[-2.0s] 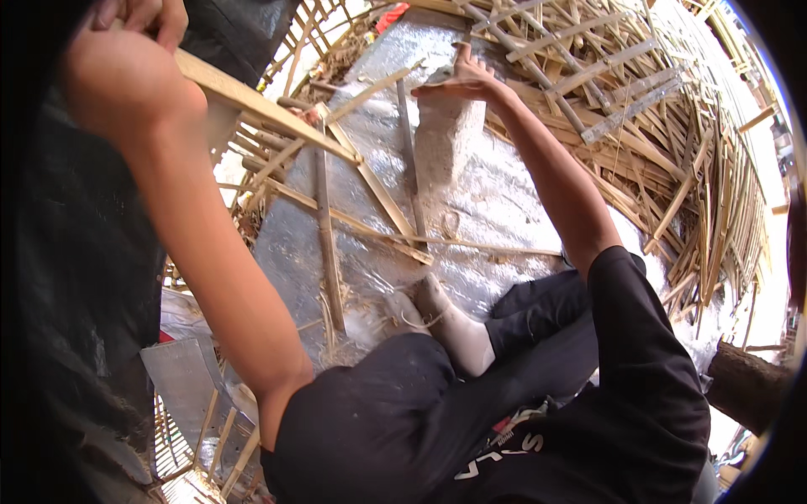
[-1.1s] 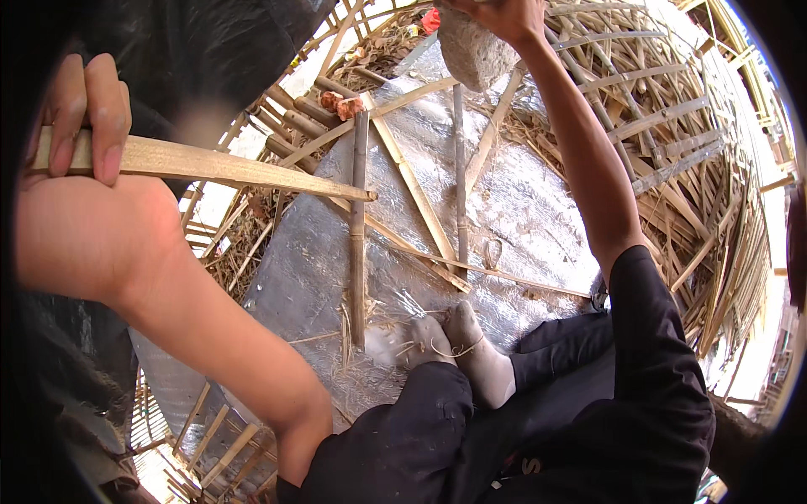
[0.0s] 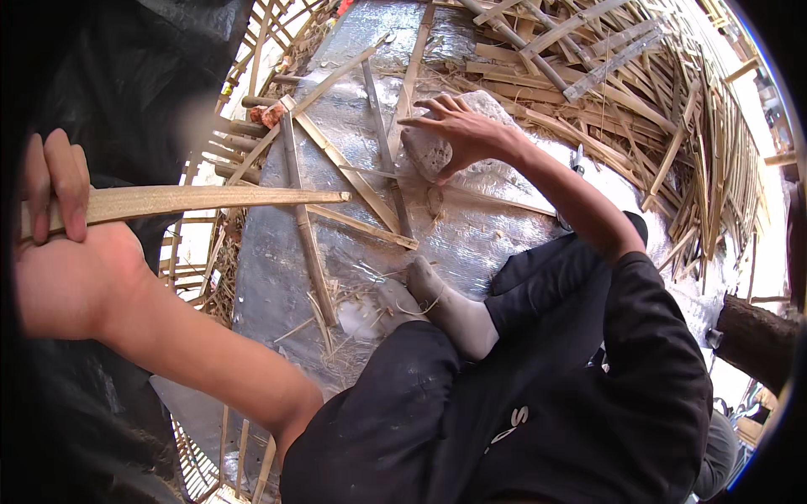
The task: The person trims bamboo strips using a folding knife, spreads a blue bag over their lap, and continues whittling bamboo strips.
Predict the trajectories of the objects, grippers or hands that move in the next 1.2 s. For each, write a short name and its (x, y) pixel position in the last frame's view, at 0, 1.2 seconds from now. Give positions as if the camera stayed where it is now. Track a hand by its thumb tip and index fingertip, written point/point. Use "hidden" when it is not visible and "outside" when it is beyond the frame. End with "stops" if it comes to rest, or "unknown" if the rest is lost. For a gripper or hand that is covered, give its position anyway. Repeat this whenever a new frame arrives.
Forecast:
rough grey concrete block: (456, 136) (531, 145)
black folding knife: (575, 164) (672, 137)
right hand: (446, 176)/(409, 118) (667, 185)/(634, 179)

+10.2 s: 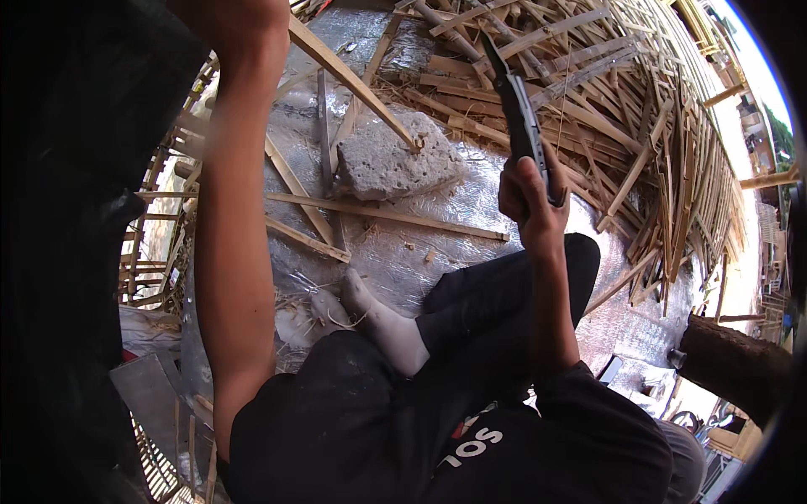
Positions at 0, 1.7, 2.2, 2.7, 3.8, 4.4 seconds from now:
long pale bamboo strip: (322, 54) hidden hidden (288, 54) (272, 56) (279, 67)
black folding knife: (520, 116) (490, 139) (440, 175) (415, 175) (458, 175) (418, 180)
right hand: (524, 167)/(511, 143) (498, 173)/(462, 192) (449, 193)/(451, 211) (415, 206)/(424, 215) (457, 201)/(448, 212) (418, 211)/(433, 222)

